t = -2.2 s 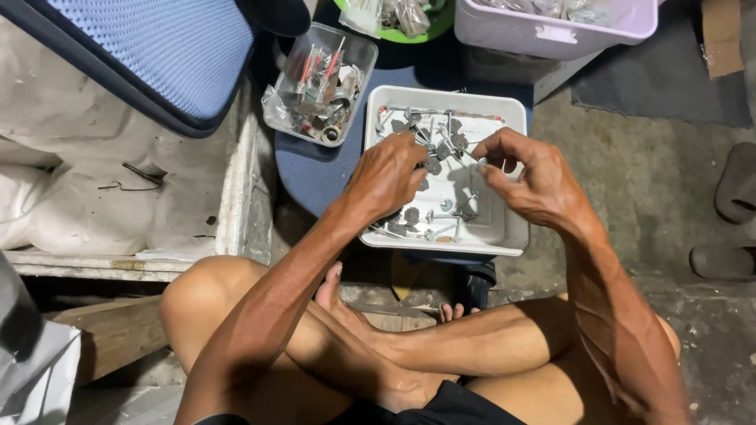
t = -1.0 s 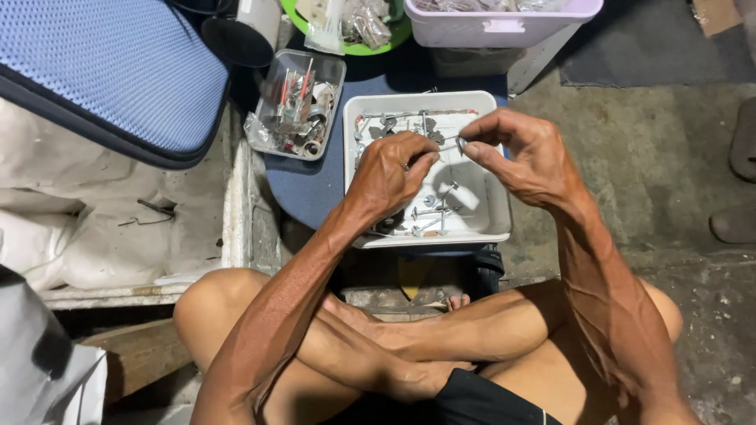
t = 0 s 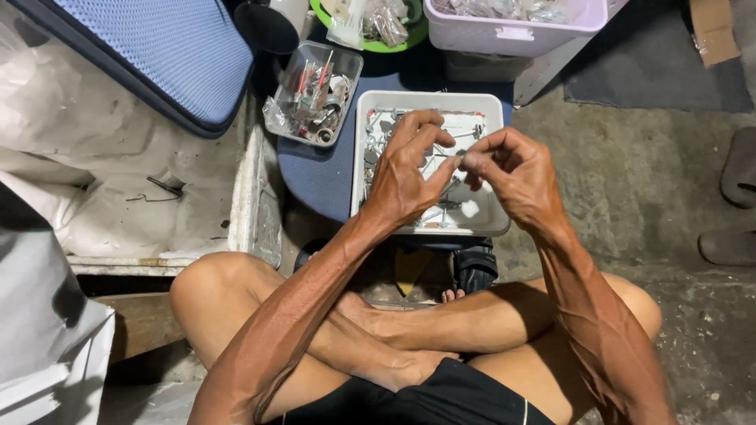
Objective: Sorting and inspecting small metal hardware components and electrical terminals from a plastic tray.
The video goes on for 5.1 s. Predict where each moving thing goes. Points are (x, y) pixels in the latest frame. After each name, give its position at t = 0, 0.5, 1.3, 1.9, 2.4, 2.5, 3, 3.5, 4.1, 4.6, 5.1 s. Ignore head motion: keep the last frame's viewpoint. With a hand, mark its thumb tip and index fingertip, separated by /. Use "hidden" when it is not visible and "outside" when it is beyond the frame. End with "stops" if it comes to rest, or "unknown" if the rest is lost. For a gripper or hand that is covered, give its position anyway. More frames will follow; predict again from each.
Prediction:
silver roofing nail: hidden hidden hidden (467, 154) (455, 173) (447, 173) (444, 176) hidden hidden hidden hidden
silver roofing nail: hidden hidden hidden hidden hidden hidden hidden hidden hidden (464, 147) (488, 164)
dark rubber washer: hidden hidden hidden hidden (414, 159) (417, 160) (433, 165) hidden hidden hidden hidden
left hand: (451, 158)/(452, 145) (448, 165)/(450, 150) (439, 172)/(436, 175) (409, 183)/(414, 175) (414, 162)/(420, 164) (414, 166)/(419, 164) (425, 169)/(431, 164) (414, 170)/(419, 164) (392, 169)/(401, 165) (427, 163)/(426, 170) (438, 154)/(439, 155)
right hand: (463, 160)/(468, 151) (454, 155)/(457, 142) (458, 172)/(454, 154) (469, 152)/(465, 141) (465, 180)/(460, 168) (459, 182)/(454, 170) (451, 182)/(447, 166) (453, 160)/(449, 151) (452, 169)/(449, 164) (461, 161)/(459, 129) (486, 164)/(498, 147)

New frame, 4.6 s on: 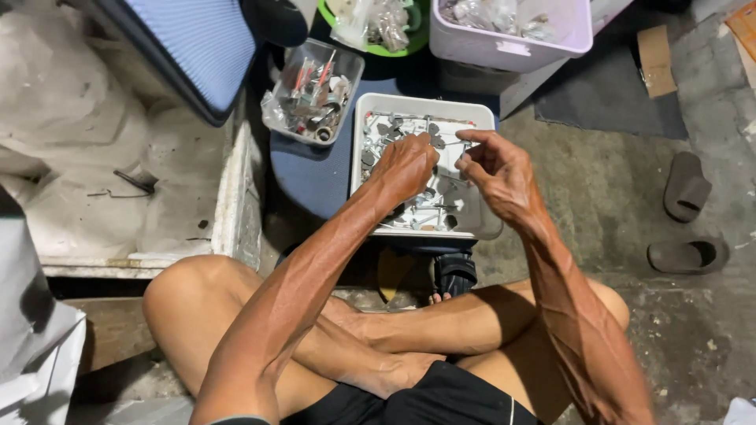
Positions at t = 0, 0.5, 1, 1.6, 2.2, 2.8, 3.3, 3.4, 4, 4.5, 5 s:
silver roofing nail: (465, 150) (489, 167) (469, 156) hidden hidden hidden hidden hidden hidden hidden hidden
silver roofing nail: (464, 139) (464, 139) (464, 139) (464, 139) (464, 139) (461, 140) (451, 150) (447, 155) (447, 165) hidden hidden
left hand: (422, 166)/(420, 173) (434, 157)/(435, 158) (445, 164)/(444, 161) (437, 159)/(440, 158) (438, 171)/(442, 169) (418, 156)/(424, 156) (429, 157)/(433, 143) (431, 162)/(437, 149) (435, 170)/(439, 171) (421, 164)/(423, 157) (420, 125)/(420, 127)
right hand: (463, 163)/(462, 132) (488, 166)/(498, 151) (472, 155)/(484, 144) (463, 154)/(466, 144) (449, 185)/(453, 168) (480, 150)/(472, 132) (465, 155)/(463, 146) (454, 161)/(457, 155) (450, 169)/(452, 154) (460, 147)/(462, 142) (472, 164)/(475, 155)

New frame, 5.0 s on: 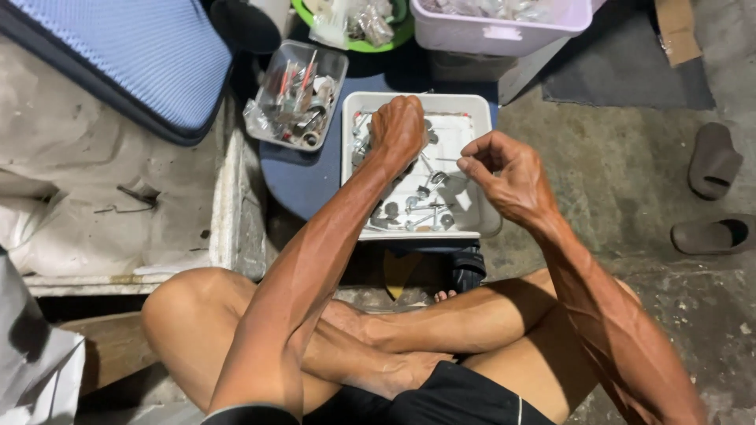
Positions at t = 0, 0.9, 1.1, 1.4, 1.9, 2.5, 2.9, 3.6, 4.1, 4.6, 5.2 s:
silver roofing nail: (452, 161) (446, 115) (450, 121) (459, 120) (461, 135) (426, 152) (429, 146) hidden hidden hidden hidden
dark rubber washer: hidden hidden hidden hidden (404, 143) (410, 140) (426, 145) hidden hidden hidden hidden
left hand: (411, 120)/(412, 122) (423, 123)/(428, 110) (425, 116)/(431, 104) (401, 153)/(401, 155) (400, 145)/(402, 148) (400, 146)/(403, 138) (418, 147)/(427, 146) (390, 140)/(399, 146) (424, 147)/(426, 148) (411, 171)/(408, 167) (412, 172)/(408, 165)
right hand: (462, 161)/(465, 151) (464, 131)/(462, 110) (453, 128)/(444, 112) (464, 128)/(461, 121) (460, 143)/(456, 135) (435, 161)/(430, 150) (429, 154)/(432, 125) (436, 161)/(435, 151) (420, 153)/(414, 136) (439, 140)/(437, 125) (438, 140)/(438, 125)

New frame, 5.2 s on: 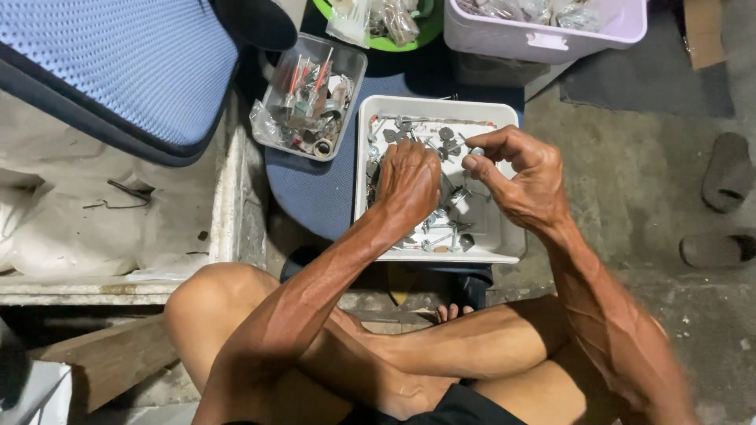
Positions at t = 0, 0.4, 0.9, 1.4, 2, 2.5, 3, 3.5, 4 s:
silver roofing nail: (471, 148) (475, 147) (453, 170) (449, 171) (453, 169) hidden hidden hidden hidden
dark rubber washer: hidden hidden hidden (424, 156) (448, 165) hidden hidden hidden hidden
left hand: (429, 181)/(425, 173) (408, 156)/(411, 155) (408, 187)/(403, 191) (414, 154)/(419, 159) (436, 161)/(446, 162) (390, 170)/(400, 168) (427, 160)/(423, 169) (426, 156)/(436, 159) (404, 170)/(411, 172)
right hand: (466, 157)/(468, 141) (469, 158)/(471, 143) (452, 181)/(449, 166) (449, 185)/(446, 168) (453, 177)/(458, 156) (441, 182)/(434, 176) (443, 178)/(449, 141) (446, 159)/(438, 149) (450, 169)/(440, 163)

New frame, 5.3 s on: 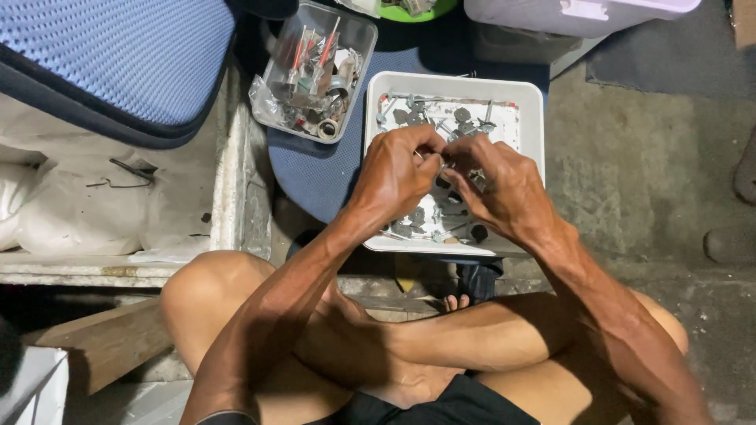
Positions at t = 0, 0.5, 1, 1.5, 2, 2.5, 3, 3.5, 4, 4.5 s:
silver roofing nail: hidden hidden hidden (491, 135) (467, 171) (458, 165) hidden hidden hidden hidden
left hand: (433, 158)/(445, 152) (409, 167)/(414, 167) (451, 151)/(452, 145) (416, 184)/(422, 178) (422, 159)/(432, 152) (436, 158)/(448, 147) (390, 127)/(401, 125) (404, 136)/(411, 140) (426, 134)/(437, 125) (451, 155)/(464, 151)
right hand: (449, 173)/(445, 157) (487, 141)/(501, 113) (454, 169)/(456, 145) (482, 154)/(499, 147) (467, 184)/(460, 173) (466, 179)/(460, 157) (493, 138)/(502, 109) (469, 158)/(467, 142) (462, 164)/(461, 138) (468, 154)/(465, 144)

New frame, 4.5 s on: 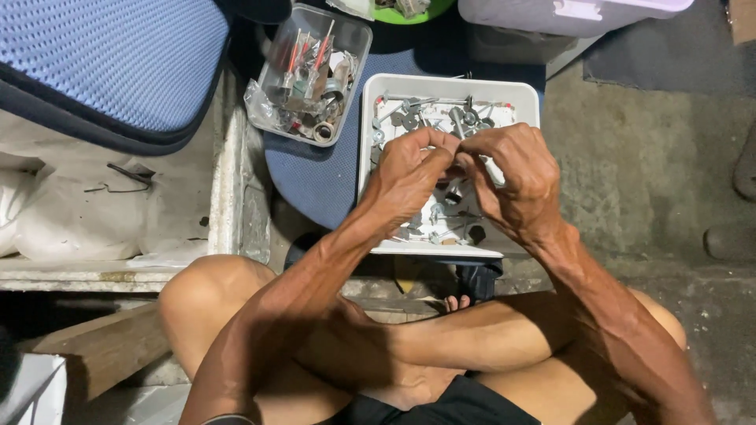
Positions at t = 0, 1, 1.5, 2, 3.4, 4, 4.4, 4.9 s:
silver roofing nail: hidden hidden hidden hidden hidden (477, 148) (510, 114) (530, 109)
left hand: (447, 155)/(461, 151) (412, 143)/(411, 141) (425, 134)/(434, 129) (431, 137)/(441, 131) (413, 137)/(427, 132) (451, 158)/(471, 126) (442, 195)/(438, 195) (444, 111)/(448, 114)
right hand: (465, 154)/(462, 144) (462, 158)/(452, 154) (462, 163)/(452, 159) (464, 166)/(455, 157) (473, 153)/(468, 142) (477, 154)/(472, 136) (505, 128)/(513, 109) (533, 117)/(539, 100)

